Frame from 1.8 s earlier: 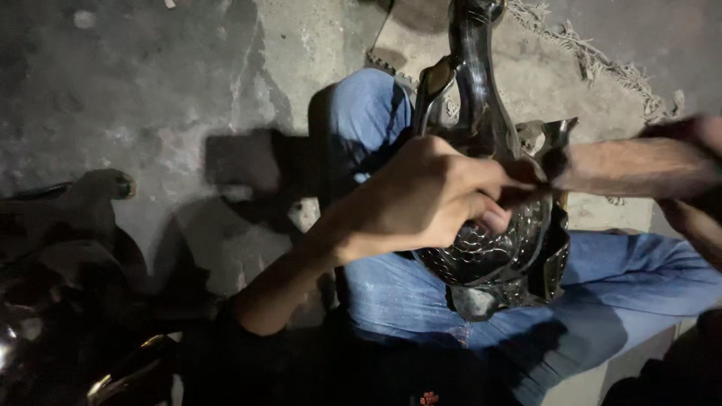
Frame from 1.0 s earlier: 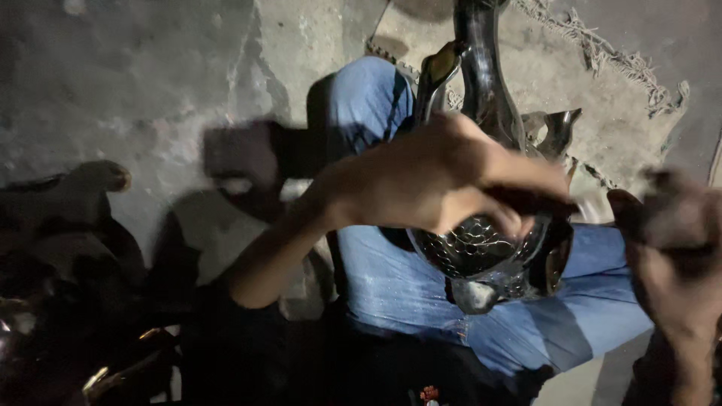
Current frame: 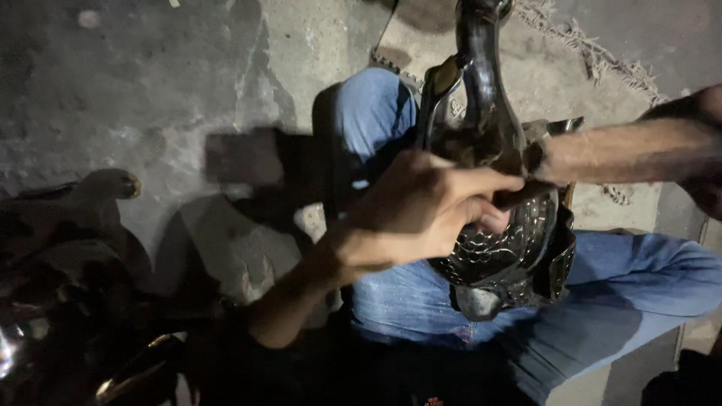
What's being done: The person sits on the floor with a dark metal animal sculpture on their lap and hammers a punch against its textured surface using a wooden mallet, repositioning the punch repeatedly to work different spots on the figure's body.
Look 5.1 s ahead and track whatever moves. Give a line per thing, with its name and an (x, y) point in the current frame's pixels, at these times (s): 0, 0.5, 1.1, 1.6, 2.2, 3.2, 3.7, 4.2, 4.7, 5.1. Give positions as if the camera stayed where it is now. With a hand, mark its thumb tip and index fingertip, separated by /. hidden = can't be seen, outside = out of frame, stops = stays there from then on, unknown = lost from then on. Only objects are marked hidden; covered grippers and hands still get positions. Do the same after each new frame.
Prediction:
metal punch: (519, 194) (464, 185) (452, 229) (444, 244) (457, 205) (465, 211) (441, 242) (456, 250) (459, 240) (506, 223)
wooden block mallet: (626, 153) (619, 30) (457, 190) (387, 272) (572, 107) (519, 96) (429, 91) (456, 218) (492, 165) (621, 147)
left hand: (483, 198)/(514, 177) (451, 208)/(456, 204) (451, 236)/(459, 234) (461, 263)/(454, 243) (481, 225)/(474, 212) (467, 230)/(474, 235) (448, 255)/(451, 258) (454, 260)/(460, 260) (468, 253)/(474, 250) (499, 239)/(503, 231)
right hand: (643, 151)/(663, 117) (595, 54)/outside (534, 134)/(439, 104) (514, 196)/(383, 165) (643, 165)/(627, 53) (665, 112)/(597, 29) (599, 140)/(507, 39) (617, 146)/(468, 97) (646, 195)/(588, 90) outside/(684, 73)

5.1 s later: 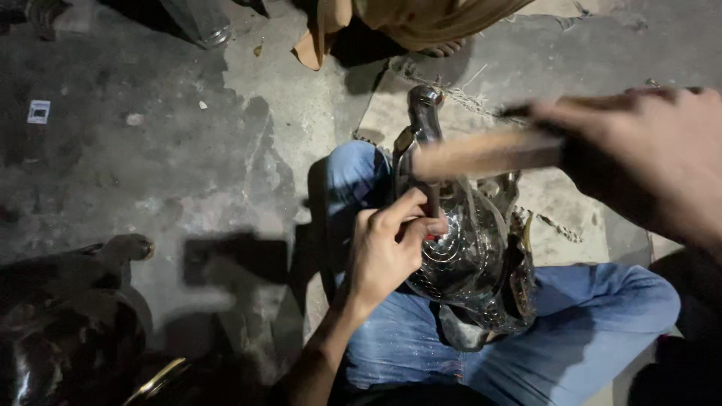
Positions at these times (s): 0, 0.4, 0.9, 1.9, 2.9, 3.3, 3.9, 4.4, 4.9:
metal punch: (433, 203) (464, 208) (499, 216) (457, 225) (361, 251) (418, 258) (473, 255) (509, 273) (523, 282)
wooden block mallet: (491, 153) (541, 169) (613, 212) outside (681, 312) (657, 307) (624, 299) (609, 281) (608, 301)
left hand: (431, 214)/(432, 208) (449, 217)/(462, 200) (469, 228)/(497, 207) (489, 252)/(457, 212) (381, 260)/(367, 245) (444, 280)/(438, 265) (481, 276)/(481, 248) (486, 278)/(511, 267) (500, 287)/(523, 269)
right hand: (549, 167)/(509, 112) (590, 203)/(587, 140) (594, 236)/(606, 181) (703, 286)/outside (663, 334)/(683, 331) unknown

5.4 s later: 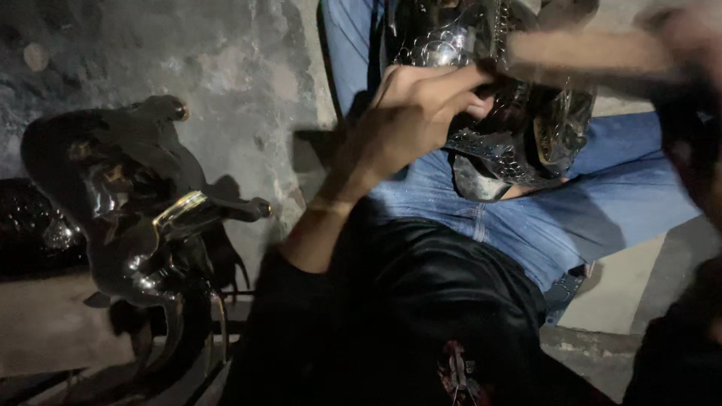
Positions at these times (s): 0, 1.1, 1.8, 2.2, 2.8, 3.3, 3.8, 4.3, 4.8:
metal punch: (492, 81) (412, 116) (419, 93) (503, 93) (511, 100) (527, 121) (563, 90) (532, 142) (524, 147)
wooden block mallet: (598, 56) (486, 63) (575, 38) (695, 140) (681, 112) (626, 151) (633, 170) (604, 183) (587, 190)
left hand: (476, 94)/(495, 72) (436, 120)/(432, 110) (443, 112)/(462, 100) (469, 85)/(499, 77) (474, 97)/(505, 83) (504, 110)/(549, 97) (525, 95)/(565, 67) (496, 130)/(545, 122) (494, 137)/(553, 134)
right hand: (655, 95)/(649, 52) (580, 37)/outside (635, 76)/(636, 22) outside/(715, 114) (667, 138)/(670, 99) (603, 159)/(665, 125) (592, 155)/(651, 138) (550, 174)/(601, 156) (579, 190)/(642, 183)

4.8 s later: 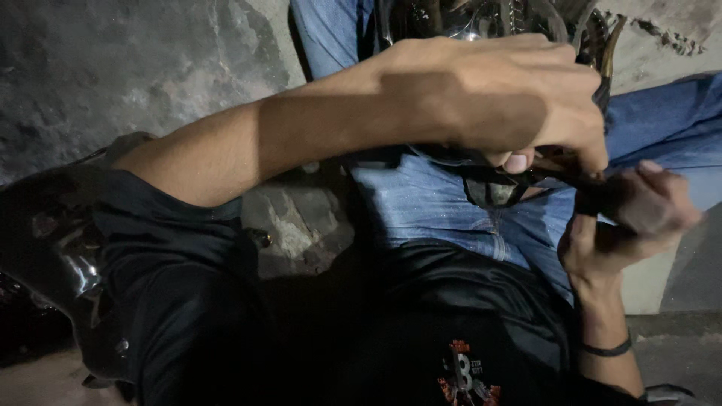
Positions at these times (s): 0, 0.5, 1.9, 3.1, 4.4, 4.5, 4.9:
metal punch: (564, 173) (565, 172) (565, 94) (439, 116) (457, 97) (481, 85) (535, 94)
wooden block mallet: (632, 203) (663, 194) outside (553, 53) outside outside outside
left hand: (524, 162)/(600, 156) (534, 154)/(601, 152) (507, 101)/(563, 80) (452, 109)/(468, 115) (464, 108)/(477, 100) (486, 106)/(500, 96) (498, 101)/(526, 80)
right hand: (621, 202)/(702, 194) (596, 190)/(675, 177) (666, 137)/outside (673, 59)/outside (665, 93)/outside (672, 117)/outside (678, 122)/outside

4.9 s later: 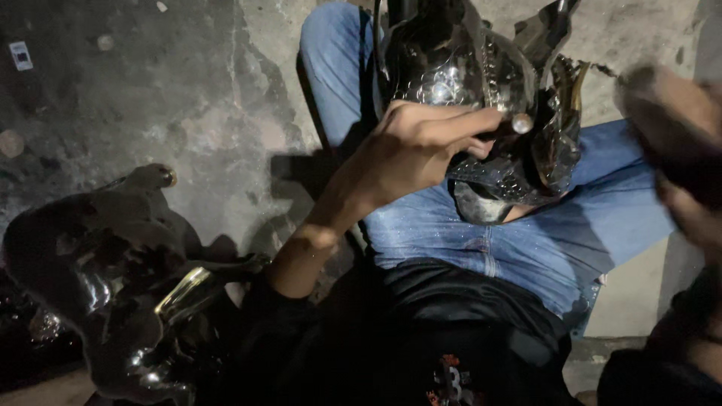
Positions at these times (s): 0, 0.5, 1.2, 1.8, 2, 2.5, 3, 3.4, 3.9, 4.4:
metal punch: (505, 127) (513, 132) (526, 142) (528, 168) (530, 173) (487, 89) (440, 124) (434, 139) (428, 140) (483, 124)
wooden block mallet: (675, 124) (671, 132) (683, 205) (621, 202) (569, 199) (675, 195) (661, 169) (621, 72) (474, 105) (632, 32)
left hand: (476, 133)/(497, 116) (480, 143)/(501, 125) (478, 139)/(518, 128) (499, 148)/(551, 150) (499, 147)/(559, 153) (484, 101)/(530, 94) (470, 130)/(463, 128) (452, 146)/(449, 136) (450, 144)/(447, 133) (472, 130)/(491, 126)
right hand: (629, 151)/(682, 98) (620, 154)/(653, 97) (615, 200)/(636, 161) (583, 193)/(655, 163) (565, 201)/(626, 179) (630, 178)/(684, 168) (679, 120)/(651, 153) (631, 78)/(618, 96) (577, 63)/(551, 57) (694, 87)/(626, 21)

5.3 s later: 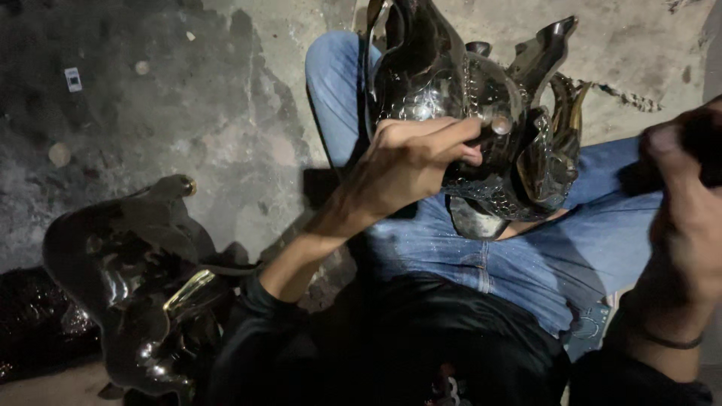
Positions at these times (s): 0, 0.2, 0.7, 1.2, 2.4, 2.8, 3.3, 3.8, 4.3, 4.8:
metal punch: (489, 132) (491, 137) (520, 146) (520, 158) (521, 190) (523, 182) (530, 151) (533, 158) (505, 130) (507, 130)
wooden block mallet: (683, 152) (657, 140) (669, 183) (591, 179) (578, 211) (593, 217) (646, 211) (653, 188) (664, 162) (676, 116)
left hand: (470, 146)/(478, 133) (470, 149)/(488, 133) (485, 156)/(510, 139) (480, 149)/(545, 136) (499, 183)/(536, 182) (501, 172)/(539, 175) (497, 144)/(537, 138) (502, 148)/(548, 140) (474, 135)/(521, 118) (460, 140)/(498, 119)
right hand: (639, 165)/(657, 153) (637, 180)/(652, 148) (620, 197)/(646, 145) (583, 212)/(653, 167) (531, 223)/(627, 215) (539, 219)/(623, 209) (648, 184)/(681, 182) (611, 184)/(644, 162) (614, 168)/(647, 143) (634, 151)/(642, 120)

